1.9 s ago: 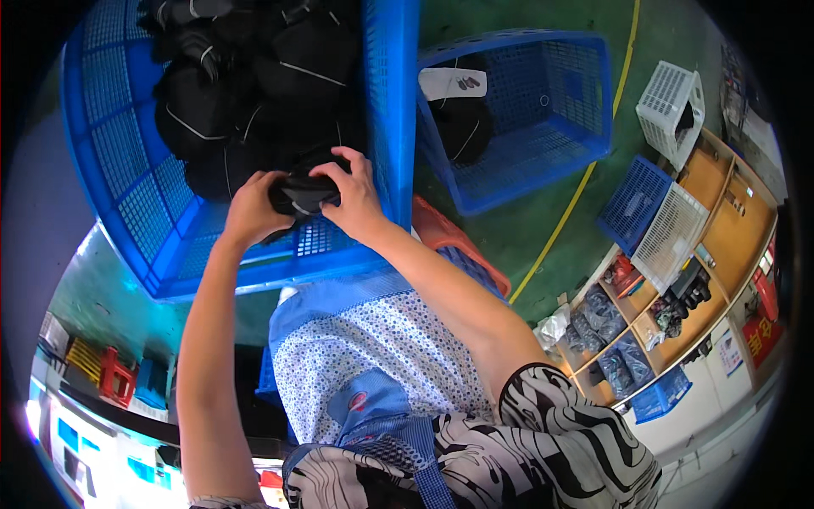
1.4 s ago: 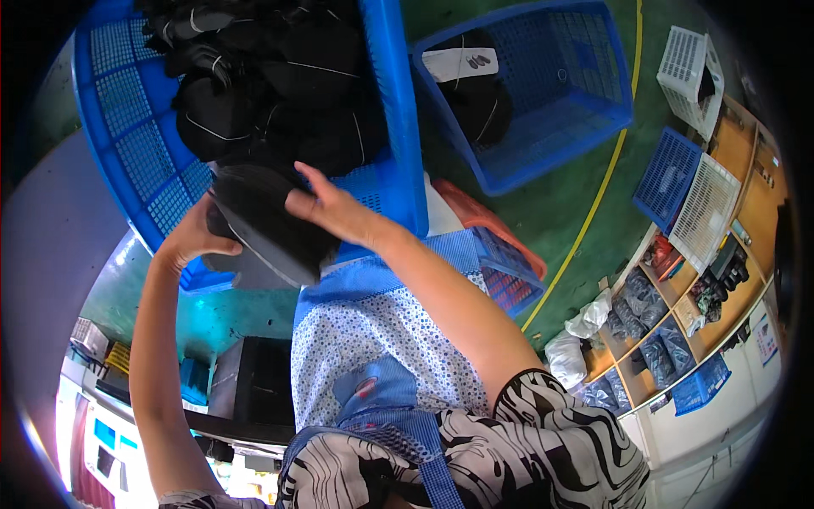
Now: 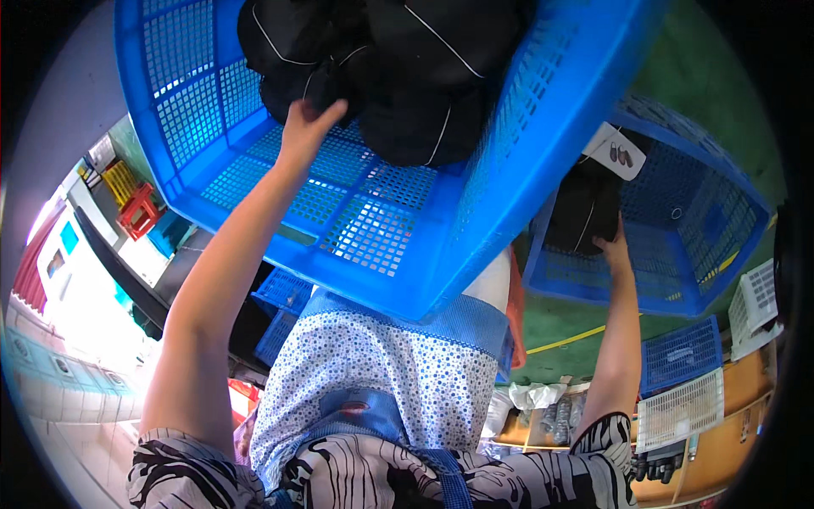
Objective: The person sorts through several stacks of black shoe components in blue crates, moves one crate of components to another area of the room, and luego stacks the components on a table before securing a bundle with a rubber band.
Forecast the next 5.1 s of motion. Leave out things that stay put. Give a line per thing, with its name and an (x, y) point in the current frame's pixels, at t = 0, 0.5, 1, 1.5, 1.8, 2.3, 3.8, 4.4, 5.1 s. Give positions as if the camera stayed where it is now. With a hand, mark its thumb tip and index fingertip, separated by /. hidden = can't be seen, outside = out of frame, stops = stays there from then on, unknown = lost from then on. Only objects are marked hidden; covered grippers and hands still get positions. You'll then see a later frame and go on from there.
banded stack of black shoe pieces: (338, 76) (354, 97) (142, 338) hidden hidden hidden hidden hidden (133, 331)
banded stack of black shoe pieces: (286, 32) (286, 32) (286, 32) (286, 32) (253, 48) (270, 24) (519, 251) stops
white printed paper slip: (614, 150) (614, 150) (614, 150) (614, 150) (614, 150) (614, 150) (614, 150) (546, 212) (124, 336)
left hand: (340, 103)/(317, 95) (353, 119)/(321, 92) (151, 351)/(142, 344) (183, 341)/(185, 341) (155, 340)/(148, 339) (181, 298)/(164, 273) (335, 283)/(341, 261) (328, 318)/(334, 292) (147, 328)/(139, 324)
right hand: (592, 241)/(612, 207) (535, 223)/(538, 188) (366, 99)/(382, 80) (343, 83)/(372, 70) (318, 24)/(353, 26) (329, 1)/(342, 5) (580, 210)/(614, 194) (574, 225)/(570, 212) (180, 314)/(162, 285)

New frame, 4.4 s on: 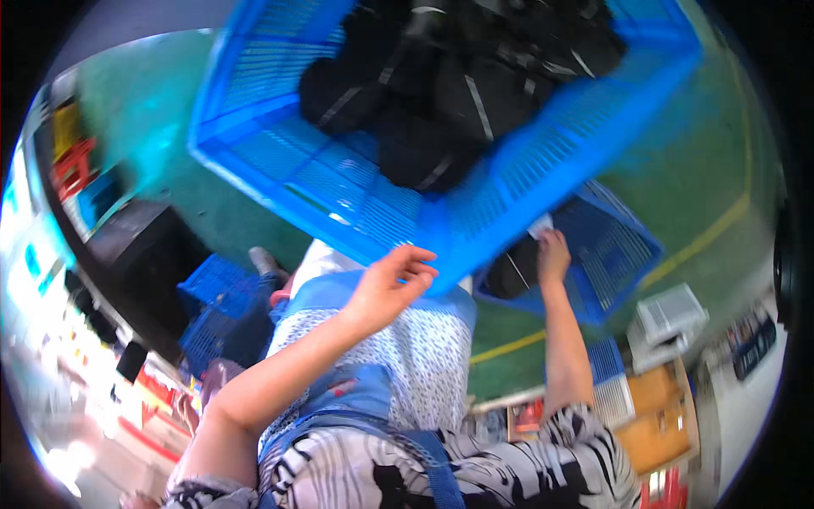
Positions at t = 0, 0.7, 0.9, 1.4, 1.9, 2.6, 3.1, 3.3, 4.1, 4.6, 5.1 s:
banded stack of black shoe pieces: (481, 98) (481, 98) (481, 98) (481, 98) (481, 98) (459, 84) (351, 194) (452, 252) (487, 244) stops
white printed paper slip: (541, 227) (94, 288) (101, 338) (113, 339) (113, 339) (113, 339) hidden hidden hidden hidden hidden
smaller dark blue plastic crate: (579, 255) (579, 255) (579, 255) (579, 255) (579, 255) (579, 255) (579, 255) (579, 255) (579, 255) (523, 221) (543, 234)
left hand: (428, 279)/(430, 259) (110, 303)/(101, 295) (115, 340)/(100, 328) (160, 355)/(143, 334) (110, 365)/(95, 357) (219, 288)/(212, 250) (258, 270)/(259, 236) (280, 268)/(283, 235) (290, 250)/(289, 221) (354, 269)/(361, 248) (346, 255)/(352, 236)
right hand: (543, 241)/(541, 233) (255, 263)/(237, 220) (283, 258)/(272, 234) (371, 203)/(369, 189) (423, 130)/(447, 136) (467, 93)/(464, 100) (387, 247)/(390, 204) (486, 299)/(492, 257) (511, 200)/(527, 200) (437, 217)/(446, 207) (463, 276)/(474, 259)

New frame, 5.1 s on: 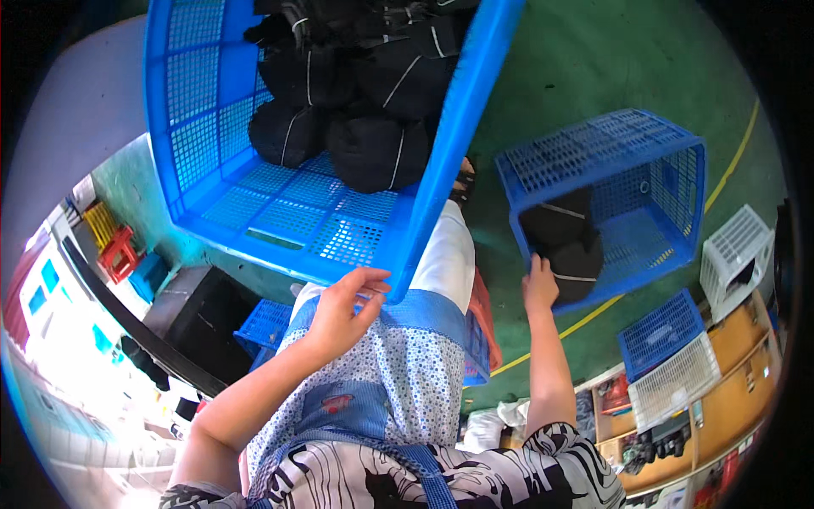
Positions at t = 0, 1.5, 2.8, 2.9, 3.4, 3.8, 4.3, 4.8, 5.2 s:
banded stack of black shoe pieces: (378, 153) (385, 162) (239, 432) (248, 443) (549, 245) (549, 185) hidden hidden hidden
smaller dark blue plastic crate: (604, 206) (613, 224) (542, 239) stops
left hand: (379, 297)/(382, 276) (389, 163)/(387, 125) (231, 432)/(223, 368) (249, 433)/(218, 363) (429, 353)/(397, 270) (337, 240)/(323, 212) (273, 205)/(261, 177) (185, 151)/(144, 135) (184, 157)/(136, 140)
right hand: (528, 276)/(536, 254) (511, 244)/(524, 229) (312, 410)/(316, 365) (308, 429)/(326, 360) (593, 260)/(575, 234) (571, 185)/(569, 184) (581, 187)/(597, 172) (316, 154)/(342, 152) (305, 146)/(324, 152)

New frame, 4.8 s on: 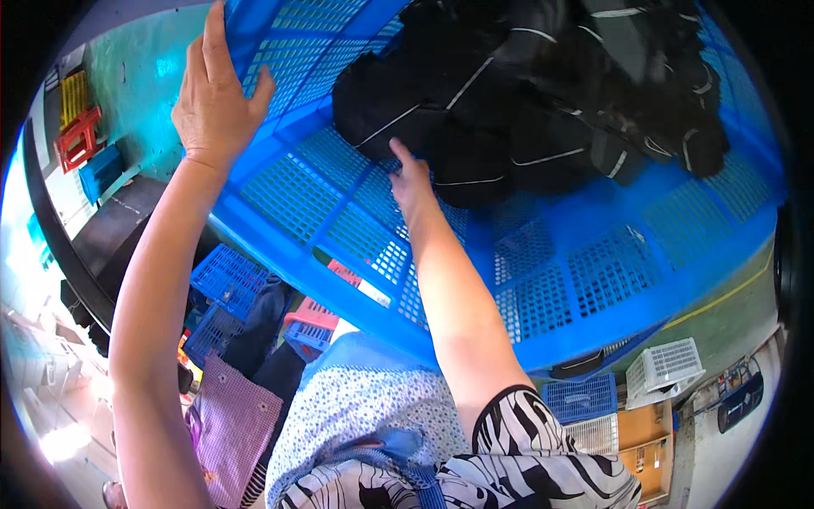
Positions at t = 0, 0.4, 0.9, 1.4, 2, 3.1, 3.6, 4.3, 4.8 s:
banded stack of black shoe pieces: (385, 108) (374, 107) (376, 110) (385, 134) (384, 147) (339, 471) (349, 476) (336, 477) (317, 497)
white rubber band: (388, 125) (388, 125) (370, 128) (389, 162) (396, 170) (411, 426) (388, 435) (378, 442) (319, 454)
left hand: (266, 66)/(223, 5) (263, 76)/(209, 5) (284, 57)/outside (347, 166)/(374, 110) (384, 87)/(369, 49) (315, 453)/(323, 414) (319, 393)/(349, 385) (335, 439)/(320, 350) (306, 457)/(306, 387)
right hand: (390, 143)/(407, 149) (383, 128)/(388, 139) (386, 137)/(397, 136) (397, 162)/(410, 156) (415, 166)/(408, 164) (442, 427)/(408, 353) (392, 440)/(374, 389) (346, 445)/(341, 378) (403, 451)/(373, 443)

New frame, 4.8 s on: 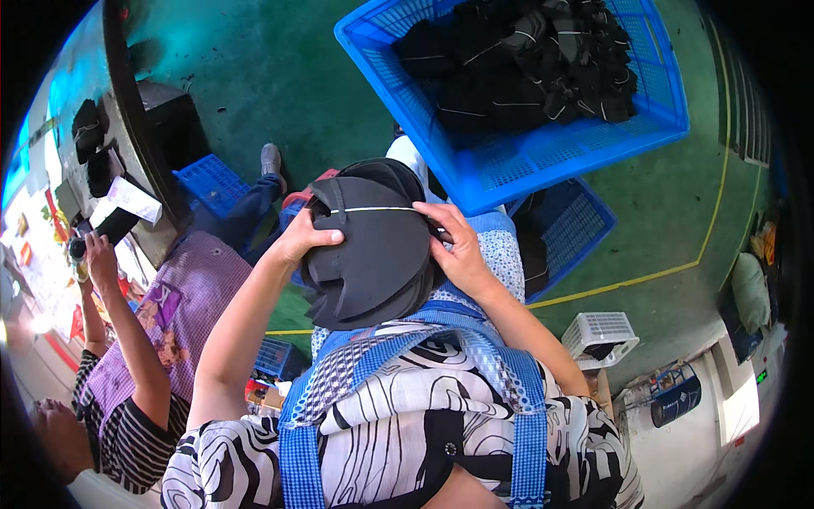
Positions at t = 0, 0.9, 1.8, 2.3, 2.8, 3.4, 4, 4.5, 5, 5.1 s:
banded stack of black shoe pieces: (369, 248) (383, 250) (368, 239) (377, 214) (387, 218) (389, 226) (392, 237) (395, 260) stops
white rubber band: (375, 210) (375, 138) hidden hidden hidden hidden hidden hidden hidden hidden
left hand: (343, 240)/(341, 199) (361, 259)/(375, 226) (334, 248)/(339, 198) (343, 245)/(347, 187) (361, 235)/(371, 186) (357, 245)/(380, 200) (357, 255)/(387, 210) (361, 282)/(395, 251) (359, 282)/(384, 243) (363, 277)/(390, 240)
right hand: (429, 238)/(419, 206) (383, 101)/(390, 101) (413, 195)/(401, 195) (457, 154)/(416, 164) (436, 161)/(425, 151) (405, 234)/(431, 165) (458, 171)/(454, 171) (409, 228)/(396, 222) (411, 214)/(390, 213) (416, 222)/(407, 222)

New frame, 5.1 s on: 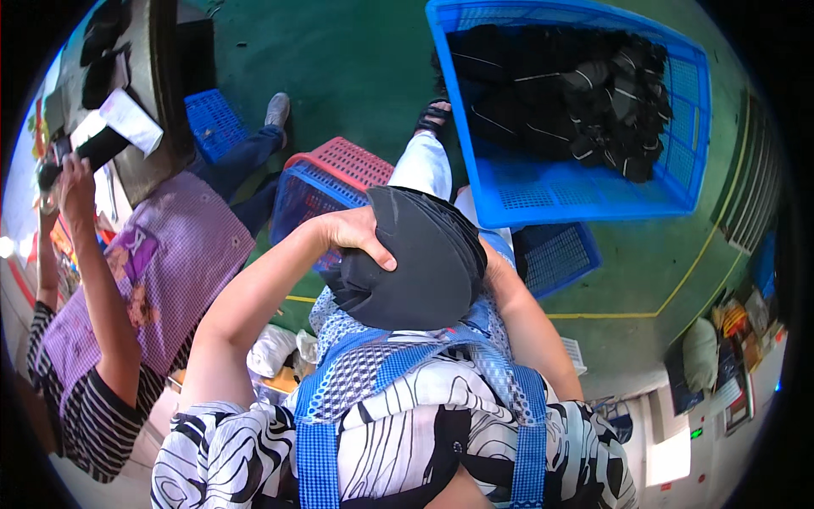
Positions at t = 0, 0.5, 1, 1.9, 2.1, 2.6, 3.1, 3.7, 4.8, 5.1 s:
banded stack of black shoe pieces: (411, 258) (392, 245) (389, 234) (392, 219) (395, 218) (431, 212) (531, 248) (511, 223) hidden hidden
white rubber band: hidden (403, 238) (414, 215) (389, 235) (393, 234) (427, 224) (526, 254) (510, 227) hidden hidden
left hand: (391, 273)/(419, 238) (395, 248)/(401, 222) (387, 234)/(391, 206) (364, 208)/(369, 183) (366, 206)/(361, 183) (402, 207)/(389, 186) (534, 249)/(534, 226) (516, 223)/(515, 203) (518, 284)/(538, 279) (464, 147)/(480, 136)
right hand: (445, 225)/(431, 221) (421, 285)/(409, 266) (447, 268)/(445, 264) (454, 276)/(461, 245) (456, 235)/(458, 213) (482, 222)/(479, 186) (535, 274)/(534, 256) (516, 239)/(512, 234) (546, 238)/(548, 238) (563, 179)/(564, 173)

